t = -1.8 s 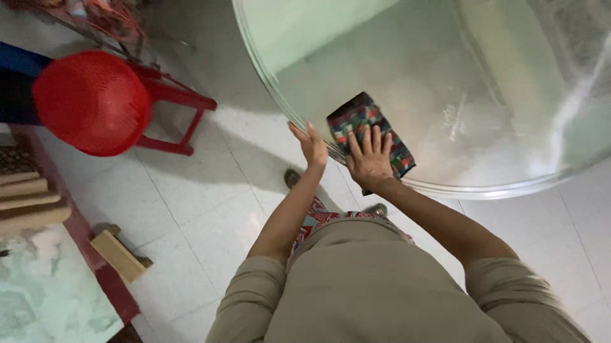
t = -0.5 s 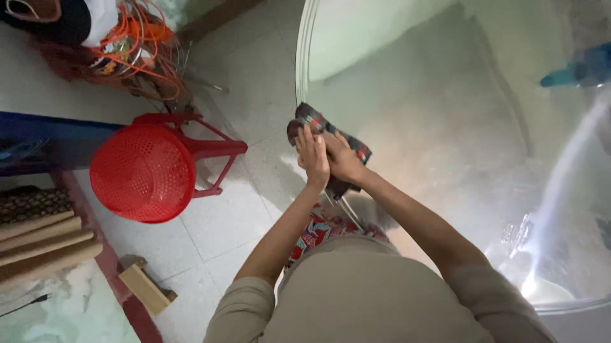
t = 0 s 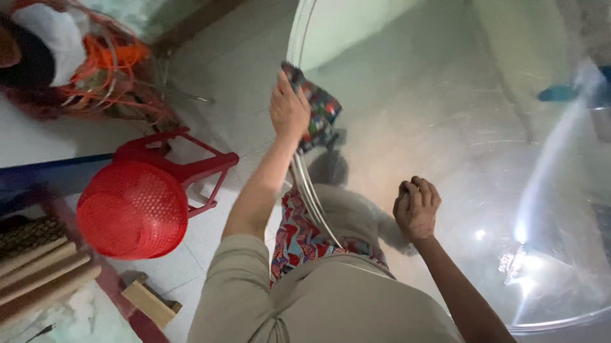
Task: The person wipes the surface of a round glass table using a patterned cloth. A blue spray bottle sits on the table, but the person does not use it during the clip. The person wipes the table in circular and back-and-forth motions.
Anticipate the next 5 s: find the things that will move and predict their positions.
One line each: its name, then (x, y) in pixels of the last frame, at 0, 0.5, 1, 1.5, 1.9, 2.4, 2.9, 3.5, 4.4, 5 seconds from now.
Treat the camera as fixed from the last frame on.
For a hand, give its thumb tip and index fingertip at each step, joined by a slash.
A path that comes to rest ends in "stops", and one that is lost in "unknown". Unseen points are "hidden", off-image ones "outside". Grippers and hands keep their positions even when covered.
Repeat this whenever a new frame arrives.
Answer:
dark multicolored patterned cloth: (310, 108) (315, 63) (338, 170) (350, 75) (352, 70) (370, 181) (395, 73) (385, 128) (432, 69) (416, 122)
left hand: (301, 90)/(280, 74) (315, 46)/(299, 24) (354, 178)/(345, 148) (368, 85)/(370, 51) (369, 75)/(363, 44) (382, 195)/(394, 169) (411, 83)/(423, 55) (399, 135)/(399, 106) (447, 80)/(460, 51) (430, 130)/(434, 100)
right hand: (408, 195)/(406, 185) (400, 191)/(399, 181) (397, 191)/(399, 180) (396, 192)/(399, 180) (400, 194)/(402, 182) (399, 200)/(402, 187) (400, 199)/(403, 187) (401, 204)/(404, 191) (399, 205)/(404, 191) (397, 212)/(401, 200)

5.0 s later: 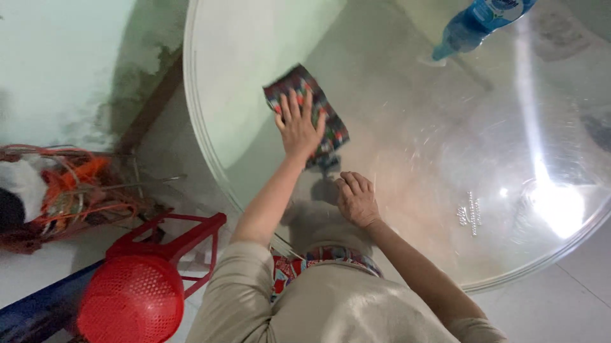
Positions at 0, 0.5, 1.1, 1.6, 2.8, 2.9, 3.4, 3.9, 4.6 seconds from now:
dark multicolored patterned cloth: (307, 114) (322, 152) (317, 29) (322, 99) (342, 38) (344, 33) (341, 129) (330, 192) (429, 157)
left hand: (323, 114)/(308, 91) (336, 159)/(343, 135) (333, 13)/outside (342, 103)/(329, 76) unknown
right hand: (340, 192)/(336, 181) (338, 195)/(336, 184) (340, 195)/(338, 182) (342, 200)/(341, 189) (347, 205)/(343, 194) (348, 207)/(344, 195) (347, 217)/(346, 208) (349, 237)/(347, 226) (413, 270)/(412, 258)

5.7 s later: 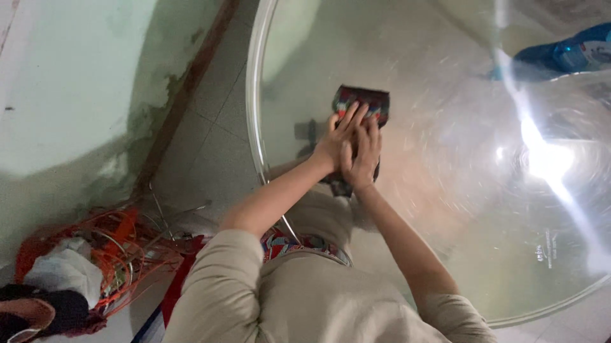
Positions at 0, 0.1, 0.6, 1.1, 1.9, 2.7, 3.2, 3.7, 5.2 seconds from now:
dark multicolored patterned cloth: (358, 135) (360, 123) (332, 160) (325, 145) (336, 181) (330, 175) (345, 203) (354, 191) (360, 185)
left hand: (363, 141)/(373, 118) (359, 127)/(371, 105) (341, 166)/(340, 139) (338, 153)/(331, 124) (341, 180)/(337, 159) (338, 175)/(328, 150) (368, 244)/(366, 232) (295, 179)/(292, 171) (293, 141)/(291, 132)
right hand: (343, 142)/(356, 124) (347, 127)/(356, 110) (323, 169)/(327, 151) (313, 158)/(318, 136) (326, 197)/(326, 175) (320, 187)/(318, 168) (319, 198)/(315, 190) (330, 181)/(318, 176) (325, 177)/(313, 173)

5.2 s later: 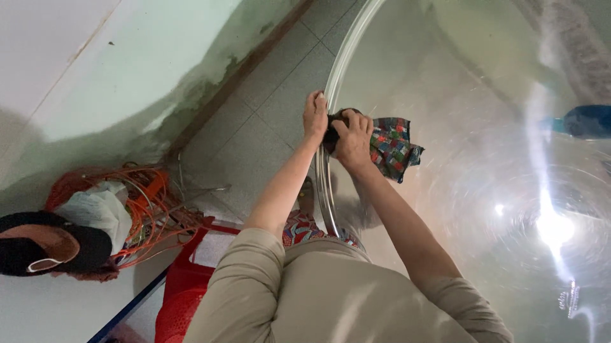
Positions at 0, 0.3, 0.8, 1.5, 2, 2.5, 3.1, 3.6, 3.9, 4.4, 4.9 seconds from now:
dark multicolored patterned cloth: (376, 144) (375, 137) (375, 140) (375, 143) (377, 127) (382, 158) (387, 158) (499, 211) (431, 165) (484, 259) (485, 198)
left hand: (320, 94)/(319, 91) (319, 95)/(319, 92) (319, 98)/(319, 95) (320, 97)/(319, 94) (319, 104)/(320, 101) (332, 107)/(318, 106) (332, 105)/(320, 113) (352, 109)/(334, 117) (347, 111)/(328, 117) (359, 112)/(338, 115) (343, 116)/(333, 128)
right hand: (343, 129)/(333, 122) (343, 120)/(334, 111) (347, 125)/(334, 114) (343, 127)/(333, 121) (349, 112)/(340, 93) (353, 162)/(344, 134) (359, 154)/(362, 127) (489, 190)/(514, 180) (417, 143)/(437, 128) (462, 243)/(473, 225) (491, 178)/(511, 183)

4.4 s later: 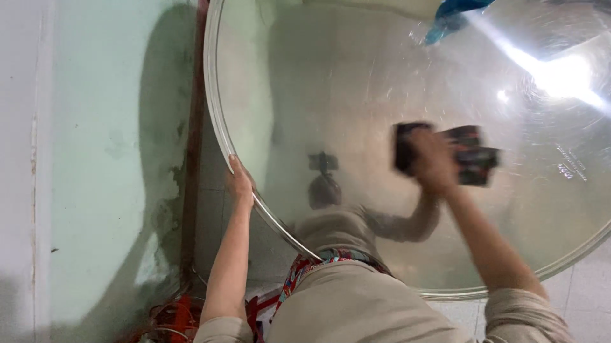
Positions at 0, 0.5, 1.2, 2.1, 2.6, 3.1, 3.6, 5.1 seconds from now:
dark multicolored patterned cloth: (445, 154) (414, 97) (463, 165) (314, 161) (443, 115) (332, 76) (331, 171) (351, 199)
left hand: (230, 154)/(233, 163) (231, 163)/(241, 173) (227, 154)/(237, 167) (228, 152)/(231, 164) (230, 148)/(235, 159) (233, 148)/(242, 159) (232, 149)/(238, 160) (219, 171)/(215, 172)
right hand: (419, 158)/(409, 137) (402, 79)/(420, 66) (429, 166)/(428, 141) (285, 173)/(276, 150) (416, 116)/(413, 93) (304, 67)/(312, 44) (309, 188)/(299, 176) (330, 218)/(315, 202)

